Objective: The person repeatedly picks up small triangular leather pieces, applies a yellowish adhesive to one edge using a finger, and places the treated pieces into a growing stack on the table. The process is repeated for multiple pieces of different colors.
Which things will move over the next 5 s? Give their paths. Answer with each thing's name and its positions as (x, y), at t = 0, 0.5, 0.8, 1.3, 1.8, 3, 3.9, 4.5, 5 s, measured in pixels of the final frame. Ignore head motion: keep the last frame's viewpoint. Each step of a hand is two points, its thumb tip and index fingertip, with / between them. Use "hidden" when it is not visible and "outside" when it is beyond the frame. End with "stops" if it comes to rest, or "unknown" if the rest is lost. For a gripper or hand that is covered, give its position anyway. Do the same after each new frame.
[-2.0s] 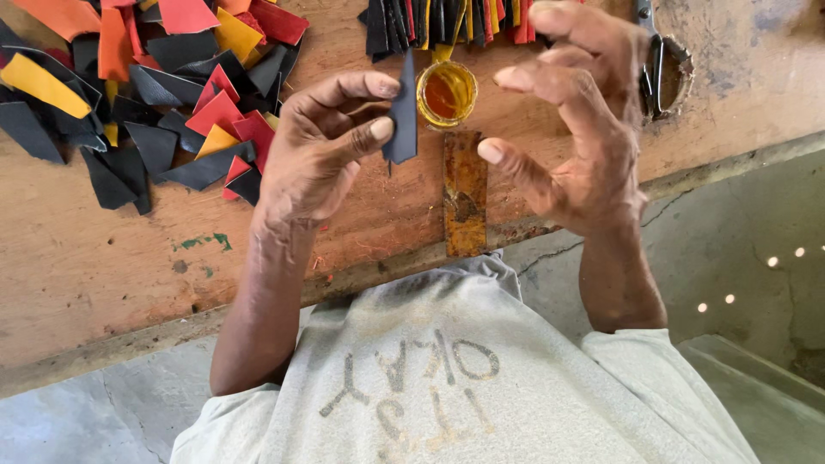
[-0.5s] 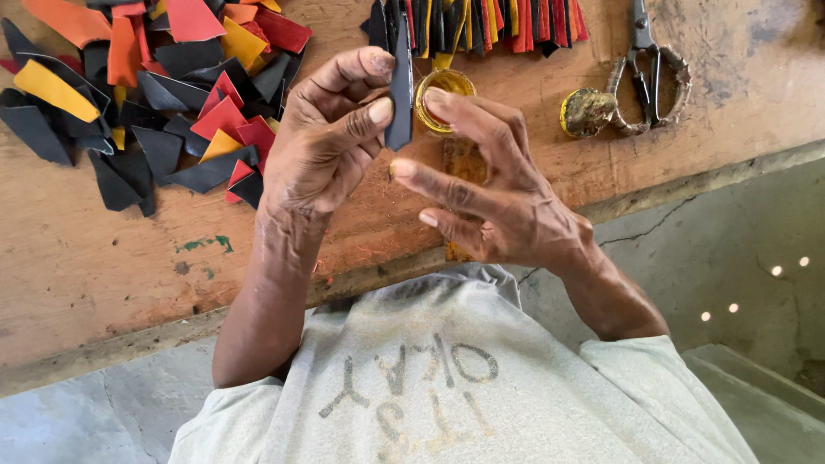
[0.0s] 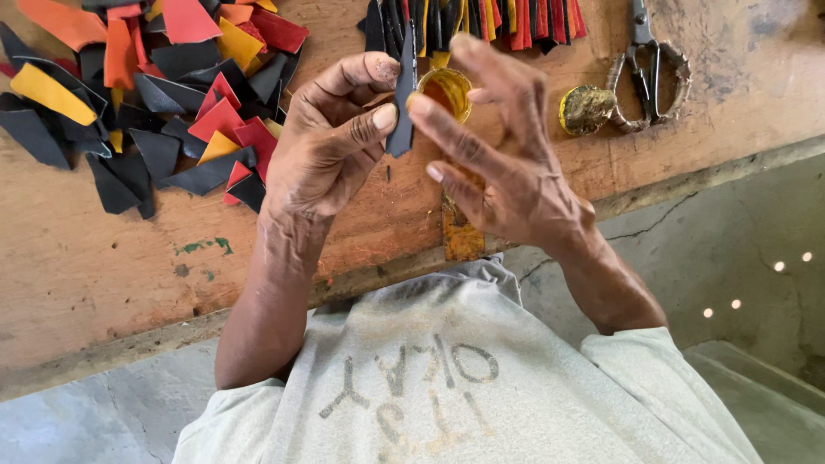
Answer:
dark grey leather piece: (404, 98) (428, 125) (381, 125) (382, 111) (409, 102) (382, 65) (373, 60) (376, 60) (379, 46)
left hand: (385, 111)/(387, 77) (402, 138)/(410, 91) (359, 139)/(367, 84) (353, 122)/(350, 97) (387, 122)/(386, 91) (375, 90)/(378, 65) (342, 57)/(349, 51) (344, 59)/(361, 58) (342, 56)/(371, 20)
right hand: (431, 162)/(425, 121) (470, 101)/(441, 58) (474, 141)/(462, 95) (468, 140)/(454, 104) (457, 171)/(466, 86) (418, 198)/(394, 168) (493, 131)/(509, 65) (488, 145)/(504, 80) (479, 145)/(502, 71)

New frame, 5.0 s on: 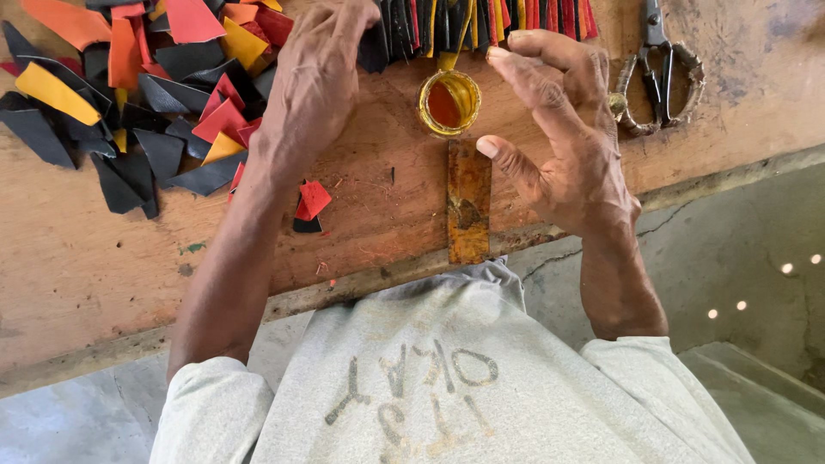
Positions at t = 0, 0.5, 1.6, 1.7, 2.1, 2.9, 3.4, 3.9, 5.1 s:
narrow black leather piece: hidden hidden (322, 54) (327, 46) (375, 98) (412, 115) (410, 109) (400, 90) (411, 111)
right hand: (478, 143)/(503, 66) (474, 137)/(505, 52) (464, 156)/(468, 100) (459, 152)/(469, 101) (458, 150)/(460, 95) (435, 197)/(451, 91) (426, 202)/(435, 99) (429, 156)/(425, 107) (425, 186)/(437, 79)

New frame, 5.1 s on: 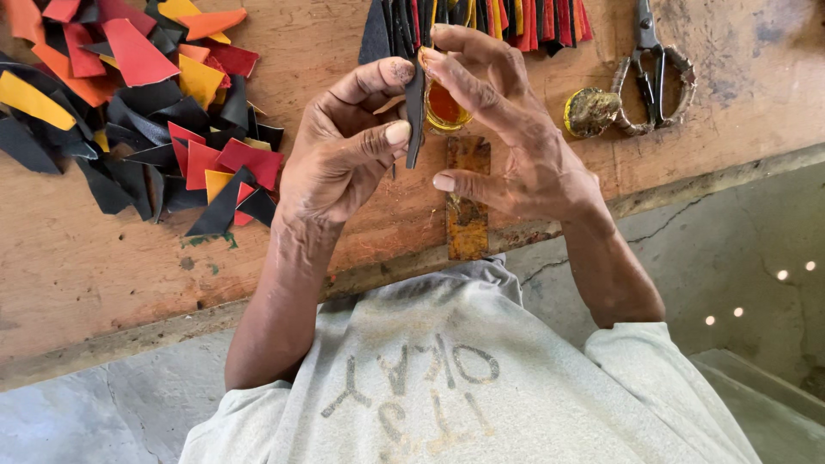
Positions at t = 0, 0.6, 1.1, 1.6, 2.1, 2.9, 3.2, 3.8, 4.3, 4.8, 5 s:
narrow black leather piece: (415, 113) (404, 93) (402, 76) (385, 122) (378, 111) (410, 96) (418, 101) (408, 83) (405, 80) (426, 113) (426, 115)
left hand: (400, 129)/(403, 77) (388, 107)/(383, 55) (387, 107)/(382, 51) (378, 131)/(375, 74) (367, 118)/(356, 98) (400, 121)/(394, 76) (401, 129)/(401, 83) (394, 112)/(390, 70) (394, 114)/(389, 64) (406, 142)/(407, 97) (408, 141)/(409, 95)
right hand: (428, 188)/(442, 82) (422, 173)/(424, 107) (430, 158)/(418, 134) (482, 138)/(470, 88) (466, 140)/(459, 103) (438, 184)/(458, 80) (427, 186)/(441, 72) (436, 167)/(432, 118) (436, 156)/(416, 144) (473, 100)/(443, 61) (467, 98)/(452, 58)

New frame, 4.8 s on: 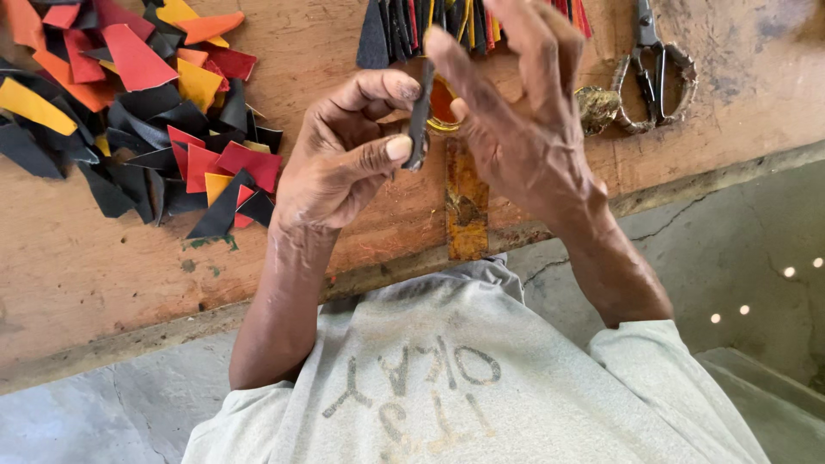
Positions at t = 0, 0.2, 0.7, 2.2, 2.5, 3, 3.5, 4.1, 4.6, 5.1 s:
narrow black leather piece: (419, 116) (415, 119) (355, 71) (382, 33) (355, 51) stops
red leather piece: hidden hidden (322, 200) (322, 200) (322, 200) (322, 200) (313, 200) (357, 161) (363, 143) (391, 131)
left hand: (401, 145)/(401, 100) (403, 143)/(403, 97) (366, 83)/(354, 57) (361, 60)/(368, 38) (344, 65)/(361, 41) (309, 138)/(323, 117) (325, 216)/(307, 180) (372, 167)/(357, 163) (381, 156)/(368, 129) (390, 147)/(388, 104)
right hand: (468, 101)/(437, 63) (462, 99)/(445, 60) (470, 155)/(455, 145) (493, 143)/(492, 109) (493, 146)/(492, 109) (464, 160)/(479, 81) (468, 169)/(463, 110) (453, 159)/(453, 106) (473, 162)/(480, 102) (437, 206)/(438, 106)

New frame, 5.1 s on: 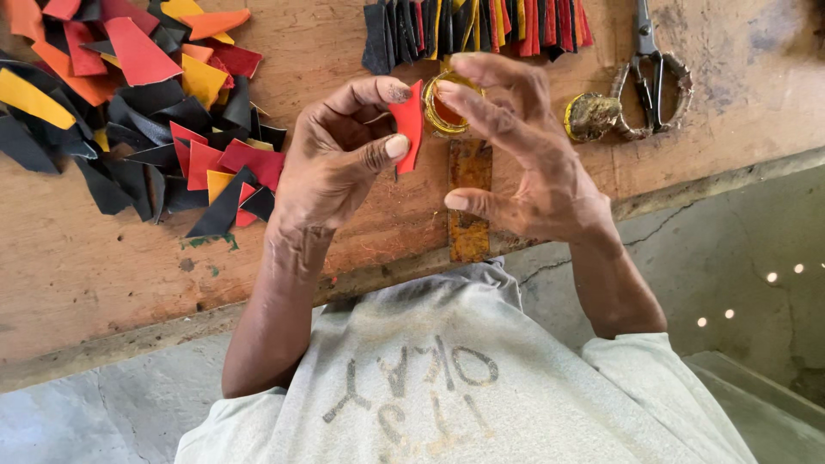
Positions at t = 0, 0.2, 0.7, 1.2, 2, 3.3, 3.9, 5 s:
red leather piece: (407, 125) (409, 126) (403, 107) (402, 93) (402, 106) (405, 101) (407, 92) (424, 171)
left hand: (401, 143)/(400, 100) (399, 140)/(400, 96) (393, 126)/(390, 81) (390, 115)/(384, 65) (401, 113)/(370, 92) (393, 118)/(396, 72) (392, 110)/(395, 62) (427, 165)/(402, 90)
right hand: (445, 202)/(451, 102) (435, 208)/(446, 103) (433, 214)/(428, 118) (424, 198)/(419, 128) (421, 186)/(496, 26) (468, 127)/(465, 80) (435, 165)/(429, 114) (490, 119)/(470, 56)

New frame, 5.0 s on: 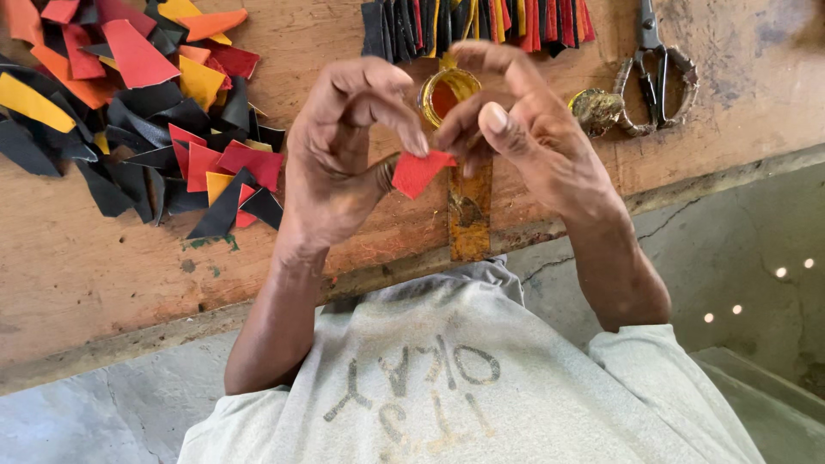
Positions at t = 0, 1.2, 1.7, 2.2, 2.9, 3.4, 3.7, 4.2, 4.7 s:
red leather piece: (419, 171) (350, 50) (366, 42) (376, 47) (374, 47) (382, 46) (385, 43) (387, 52) (387, 52)
small black leather triangle: hidden (322, 215) (322, 215) (322, 215) (322, 215) (322, 215) (322, 215) (322, 215) (350, 195)
left hand: (424, 165)/(397, 91) (356, 51)/(343, 10) (361, 46)/(338, 8) (372, 49)/(367, 39) (357, 58)/(366, 36) (376, 65)/(381, 39) (373, 60)/(380, 34) (330, 184)/(317, 172) (350, 167)/(341, 155)
right hand: (486, 118)/(466, 55) (496, 140)/(554, 46) (507, 138)/(562, 50) (505, 135)/(551, 48) (487, 138)/(537, 50) (473, 139)/(531, 45) (464, 142)/(517, 33) (463, 164)/(501, 44) (472, 166)/(470, 108)

